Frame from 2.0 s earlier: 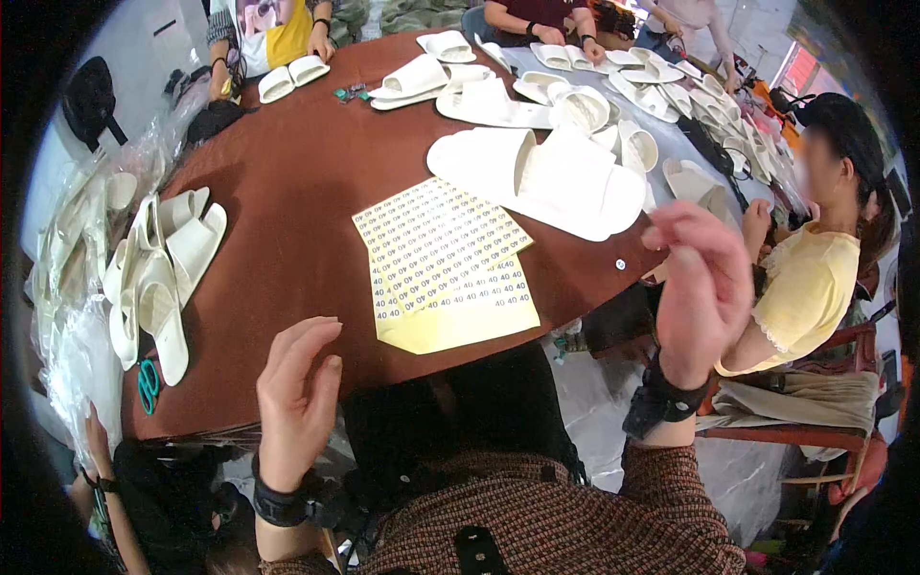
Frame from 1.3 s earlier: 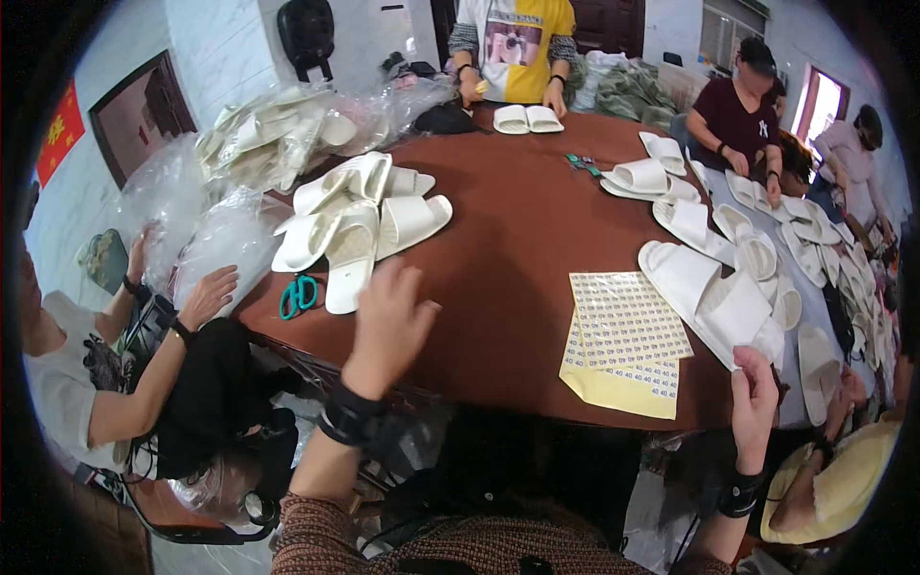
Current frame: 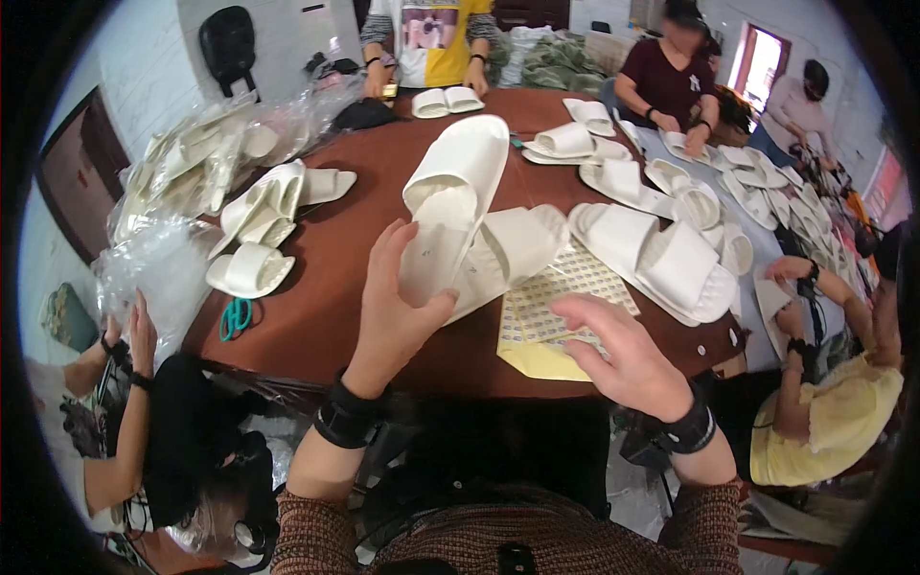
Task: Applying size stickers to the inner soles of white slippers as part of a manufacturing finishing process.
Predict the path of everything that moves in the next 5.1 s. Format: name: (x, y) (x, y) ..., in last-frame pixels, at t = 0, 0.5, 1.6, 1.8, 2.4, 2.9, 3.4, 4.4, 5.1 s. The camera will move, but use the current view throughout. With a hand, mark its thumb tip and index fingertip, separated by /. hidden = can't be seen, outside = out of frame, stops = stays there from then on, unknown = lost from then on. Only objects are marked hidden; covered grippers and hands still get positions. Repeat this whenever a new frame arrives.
white slipper with size 41 sticker: (450, 206) (427, 237) (426, 295) (432, 294) (435, 297) (434, 294) (429, 289) stops
white slipper with size 36 sticker: (502, 254) (493, 267) (503, 298) (511, 304) (503, 293) stops
left hand: (444, 295)/(412, 227) (417, 300)/(406, 252) (438, 375)/(414, 327) (446, 379)/(427, 338) (441, 370)/(440, 354) (445, 360)/(435, 343) stops
right hand: (575, 344)/(566, 308) (547, 289)/(541, 250) (512, 262)/(483, 235) (519, 271)/(490, 245) (525, 288)/(511, 273) (471, 307)/(459, 300) (452, 323)/(430, 309) (454, 320)/(435, 308) (446, 321)/(432, 307)

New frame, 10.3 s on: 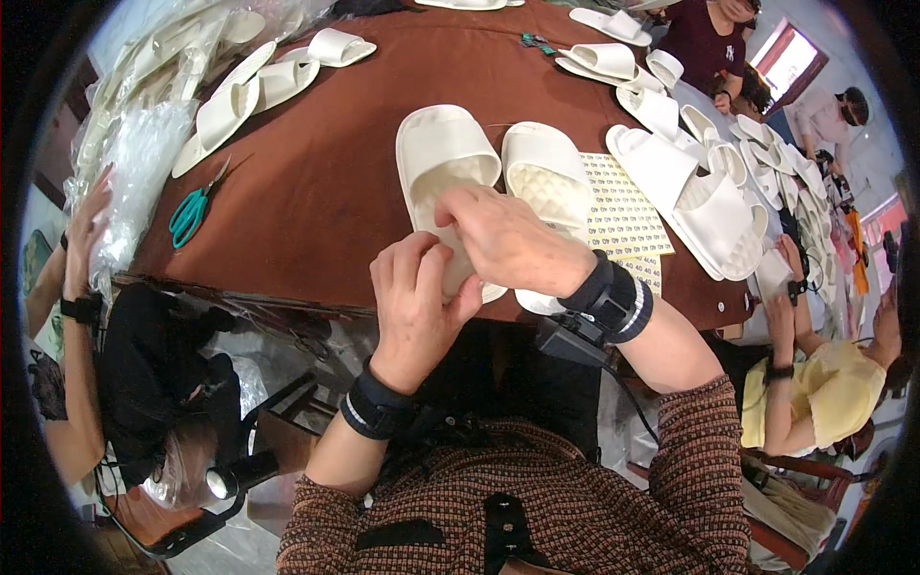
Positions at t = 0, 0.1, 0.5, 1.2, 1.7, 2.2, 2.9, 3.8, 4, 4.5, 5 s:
white slipper with size 41 sticker: (447, 184) (450, 187) (454, 185) (476, 173) (503, 172) (528, 171) (473, 212) (490, 201) (510, 188) (509, 170) (507, 169)
left hand: (465, 280)/(448, 249) (467, 279)/(448, 249) (483, 278)/(458, 248) (504, 278)/(470, 251) (512, 284)/(480, 253) (508, 297)/(489, 270) (482, 300)/(456, 274) (492, 303)/(462, 275) (498, 298)/(474, 276) (498, 291)/(480, 268) (497, 290)/(480, 263)
right hand: (462, 231)/(449, 216) (466, 227)/(454, 212) (474, 220)/(461, 210) (497, 218)/(483, 213) (528, 221)/(516, 213) (485, 201)/(485, 185) (493, 239)/(462, 216) (481, 231)/(454, 215) (497, 228)/(471, 210) (502, 209)/(486, 198) (499, 207)/(486, 193)

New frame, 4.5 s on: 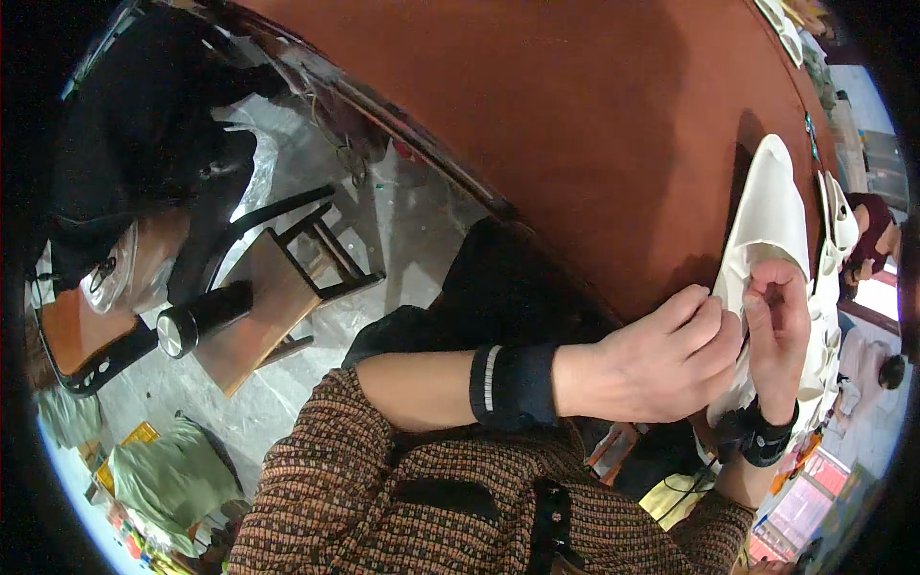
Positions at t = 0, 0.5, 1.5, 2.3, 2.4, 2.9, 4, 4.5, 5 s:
white slipper with size 41 sticker: (759, 247) (760, 247) (727, 257) (783, 284) stops
left hand: (703, 374)/(713, 346) (704, 373)/(719, 344) (687, 348)/(699, 308) (771, 393)/(781, 369) (777, 407)/(784, 385) (749, 386)/(760, 367) (698, 364)/(765, 333) (690, 402)/(751, 374) (693, 396)/(757, 375)
right hand: (749, 296)/(752, 277) (749, 291)/(756, 273) (783, 472)/(793, 462) (509, 413)/(505, 407) (500, 419)/(491, 411) (493, 434)/(487, 419) (489, 434)/(482, 419) (503, 440)/(489, 426) (537, 427)/(534, 418)

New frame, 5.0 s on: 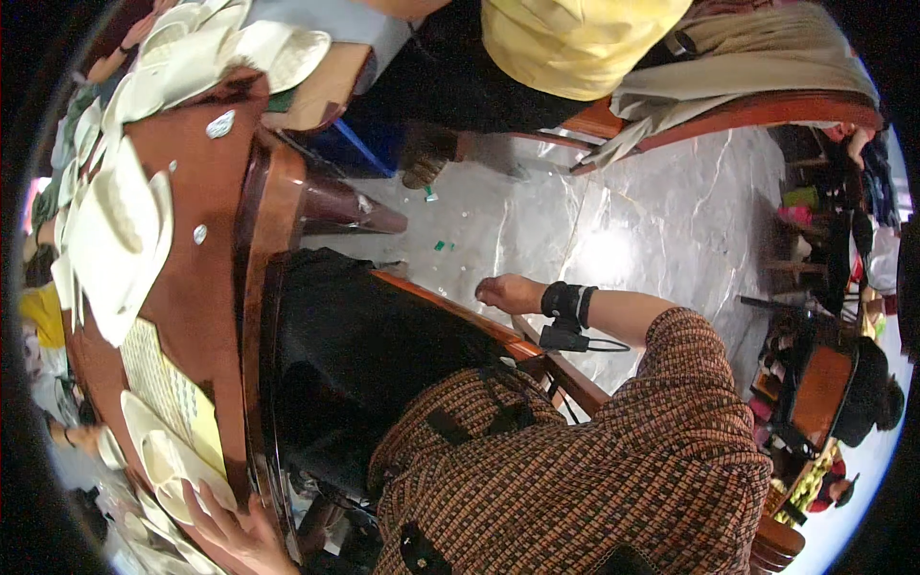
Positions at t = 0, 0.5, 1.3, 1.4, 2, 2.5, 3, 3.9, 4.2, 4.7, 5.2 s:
small round white sticker: (200, 233) (200, 233) (200, 233) (200, 233) (200, 233) (200, 233) (200, 233) (200, 233) (200, 248) (209, 247) (234, 125)
left hand: (246, 495)/(195, 483) (248, 500)/(208, 496) (252, 492)/(206, 486) (252, 489)/(206, 487) (261, 475)/(217, 470) stops
right hand: (475, 305)/(471, 299) (326, 534)/(303, 545) outside outside (187, 459)/(176, 480) (213, 453)/(199, 453) (232, 450)/(215, 449) (237, 203)/(221, 194) (231, 217)/(213, 212) (235, 213)/(226, 212) (258, 99)/(258, 94)

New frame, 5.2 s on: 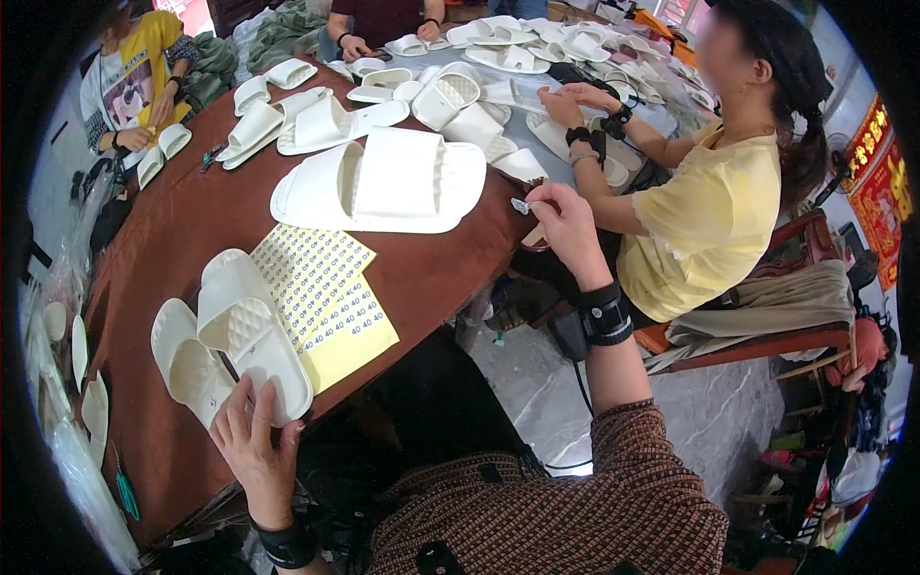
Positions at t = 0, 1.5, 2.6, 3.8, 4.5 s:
white slipper with size 41 sticker: (191, 362) (191, 362) (191, 362) (179, 372) (161, 360)
white slipper with size 36 sticker: (253, 333) (253, 333) (253, 333) (243, 310) (215, 291)
left hand: (287, 427)/(262, 383) (290, 424)/(264, 383) (305, 423)/(274, 397) (165, 388)/(135, 332) (172, 386)/(119, 338)
right hand: (536, 202)/(534, 198) (529, 232)/(517, 213) (410, 283)/(387, 271) (244, 285)/(213, 231) (228, 270)/(241, 179)

